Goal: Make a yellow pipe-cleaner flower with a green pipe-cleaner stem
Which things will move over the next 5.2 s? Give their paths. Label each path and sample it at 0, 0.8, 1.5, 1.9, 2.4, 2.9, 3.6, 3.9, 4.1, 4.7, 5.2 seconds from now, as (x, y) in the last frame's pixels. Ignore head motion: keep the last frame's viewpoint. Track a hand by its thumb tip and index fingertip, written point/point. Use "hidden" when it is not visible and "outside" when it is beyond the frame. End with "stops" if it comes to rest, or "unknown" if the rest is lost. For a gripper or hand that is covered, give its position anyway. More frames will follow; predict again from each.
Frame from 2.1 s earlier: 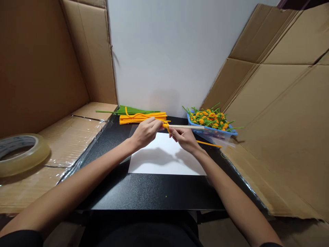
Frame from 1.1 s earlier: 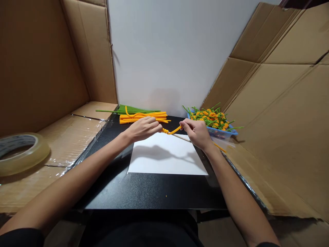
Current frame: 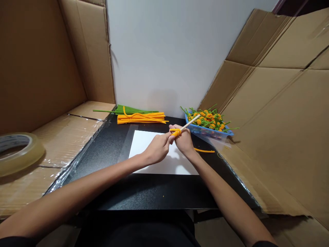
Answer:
yellow pipe cleaner: (176, 132) (166, 132) (165, 126) (168, 136) (163, 123) (164, 123) (162, 125) (166, 120) (161, 118) (165, 121) (163, 116)
thin wooden stick: (184, 127) (171, 133) (169, 126) (174, 139) (168, 123) (172, 124) (167, 126) (173, 120) (166, 119) (166, 121) (165, 117)
left hand: (174, 135)/(171, 145) (154, 131)/(153, 134) (155, 127)/(154, 131) (156, 133)/(156, 136) (151, 123)/(152, 127) (152, 122)/(151, 127) (147, 120)/(148, 125) (151, 117)/(151, 123) (146, 116)/(147, 121) (148, 120)/(148, 124) (146, 117)/(147, 122)
right hand: (169, 126)/(172, 136) (173, 127)/(173, 130) (172, 128)/(171, 130) (171, 131)/(172, 135) (172, 128)/(170, 130) (170, 130)/(166, 136) (172, 127)/(172, 131) (173, 124)/(174, 134) (172, 125)/(172, 132) (180, 120)/(178, 126) (176, 121)/(176, 127)

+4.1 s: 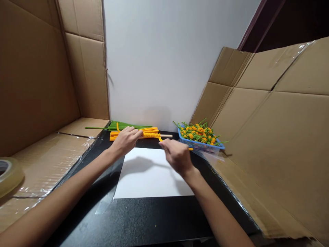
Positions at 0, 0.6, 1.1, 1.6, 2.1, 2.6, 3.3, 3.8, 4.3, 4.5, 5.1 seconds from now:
yellow pipe cleaner: (153, 136) (157, 138) (155, 133) (154, 130) (158, 136) (157, 139) (158, 132) (158, 140) (157, 142) (156, 144) (155, 140)
thin wooden stick: (158, 136) (158, 138) (157, 133) (156, 130) (158, 136) (158, 138) (158, 132) (156, 140) (157, 142) (156, 144) (155, 140)
left hand: (139, 133)/(139, 139) (140, 137)/(140, 141) (139, 134)/(140, 139) (139, 133)/(139, 138) (141, 135)/(140, 140) (139, 137)/(139, 140) (136, 134)/(139, 138) (138, 139)/(140, 142) (139, 140)/(142, 144) (141, 141)/(143, 145) (142, 140)/(140, 144)
right hand: (162, 143)/(163, 149) (170, 138)/(170, 143) (167, 138)/(167, 144) (168, 137)/(166, 145) (172, 136)/(172, 145) (172, 141)/(173, 143) (171, 136)/(169, 140) (176, 135)/(175, 137) (167, 144)/(166, 142) (163, 145)/(163, 143) (167, 146)/(164, 140)

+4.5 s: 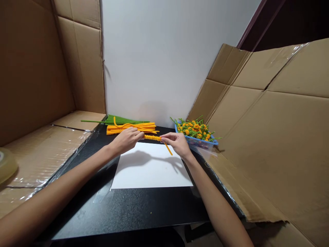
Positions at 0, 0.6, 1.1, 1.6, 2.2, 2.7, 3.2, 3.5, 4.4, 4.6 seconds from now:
yellow pipe cleaner: (153, 138) (152, 135) (154, 143) (153, 127) (157, 136) (157, 134) (157, 140) (158, 139) stops
thin wooden stick: (153, 138) (152, 135) (154, 143) (155, 127) (156, 136) (157, 134) (157, 140) (158, 139) stops
left hand: (138, 135)/(140, 139) (139, 134)/(137, 138) (137, 139)/(140, 142) (137, 131)/(138, 134) (139, 131)/(138, 135) (143, 136)/(140, 142) (143, 138)/(139, 142) (142, 135)/(140, 140) (148, 137)/(140, 145) (148, 141)/(140, 148)
right hand: (160, 139)/(160, 138) (164, 140)/(161, 135) (163, 141)/(164, 143) (164, 132)/(162, 137) (165, 134)/(166, 141) (169, 132)/(169, 136) (166, 136)/(174, 144) (165, 137)/(172, 133) (171, 134)/(168, 129) (169, 135)/(166, 132)

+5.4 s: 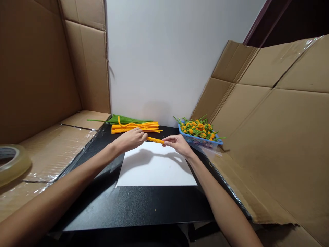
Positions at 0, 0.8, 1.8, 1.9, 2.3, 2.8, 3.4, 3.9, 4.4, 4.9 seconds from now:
yellow pipe cleaner: (156, 141) (153, 150) (154, 146) (154, 147) (154, 147) (156, 147) (153, 144) (148, 145) (144, 145) (139, 145)
thin wooden stick: (156, 141) hidden hidden hidden hidden hidden hidden (155, 143) (164, 140) (162, 143)
left hand: (144, 139)/(142, 141) (148, 150)/(147, 152) (146, 149)/(149, 150) (148, 148)/(149, 150) (148, 149)/(149, 150) (149, 148)/(151, 148) (147, 147)/(150, 143) (149, 145)/(145, 145) (142, 141)/(138, 141) (128, 124)/(129, 123)
right hand: (163, 143)/(161, 142) (154, 151)/(155, 147) (155, 147)/(158, 146) (155, 148)/(158, 146) (154, 149)/(156, 146) (155, 149)/(155, 146) (159, 145)/(158, 146) (161, 143)/(161, 147) (173, 141)/(174, 144) (171, 144)/(171, 145)

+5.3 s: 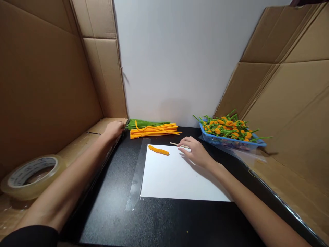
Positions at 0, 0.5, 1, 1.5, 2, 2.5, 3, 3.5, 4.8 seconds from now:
yellow pipe cleaner: (159, 150) (159, 150) (159, 150) (166, 145) (167, 144) (168, 147) (170, 146) (170, 145) (169, 150)
thin wooden stick: (180, 145) (196, 149) (196, 149) hidden hidden hidden hidden hidden hidden
green pipe cleaner: (130, 126) (140, 77) (205, 110) (233, 141) (209, 135) (207, 137) (210, 136) (213, 134) (204, 137)
left hand: (124, 129)/(124, 128) (129, 107)/(128, 106) (177, 140)/(174, 138) (167, 147)/(165, 146) (169, 148)/(167, 146) (172, 150)/(169, 147) (172, 149)/(169, 148) (171, 149)/(168, 149) (174, 152)/(174, 150)
right hand: (180, 147)/(178, 148) (163, 148)/(160, 143) (172, 144)/(171, 148) (176, 142)/(178, 142) (176, 142)/(176, 141) (174, 144)/(174, 144) (178, 141)/(178, 141) (178, 141)/(178, 141) (174, 148)/(172, 146)

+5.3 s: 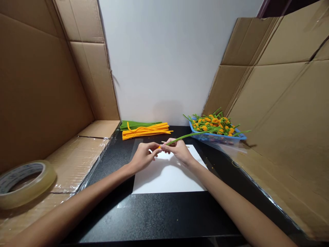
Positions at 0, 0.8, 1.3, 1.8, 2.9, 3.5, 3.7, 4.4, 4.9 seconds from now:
yellow pipe cleaner: (158, 149) (162, 146) stops
green pipe cleaner: (189, 135) (185, 133) (184, 131) (189, 131) (185, 130) (181, 125) (178, 125) (173, 132) (167, 137)
left hand: (163, 149)/(164, 150) (162, 149)/(160, 158) (161, 147)/(160, 156) stops
right hand: (161, 145)/(164, 146) (162, 141)/(165, 145) (163, 141)/(165, 146) (164, 140)/(165, 142) (166, 136)/(167, 141) (166, 137)/(167, 140) (164, 139)/(165, 142) stops

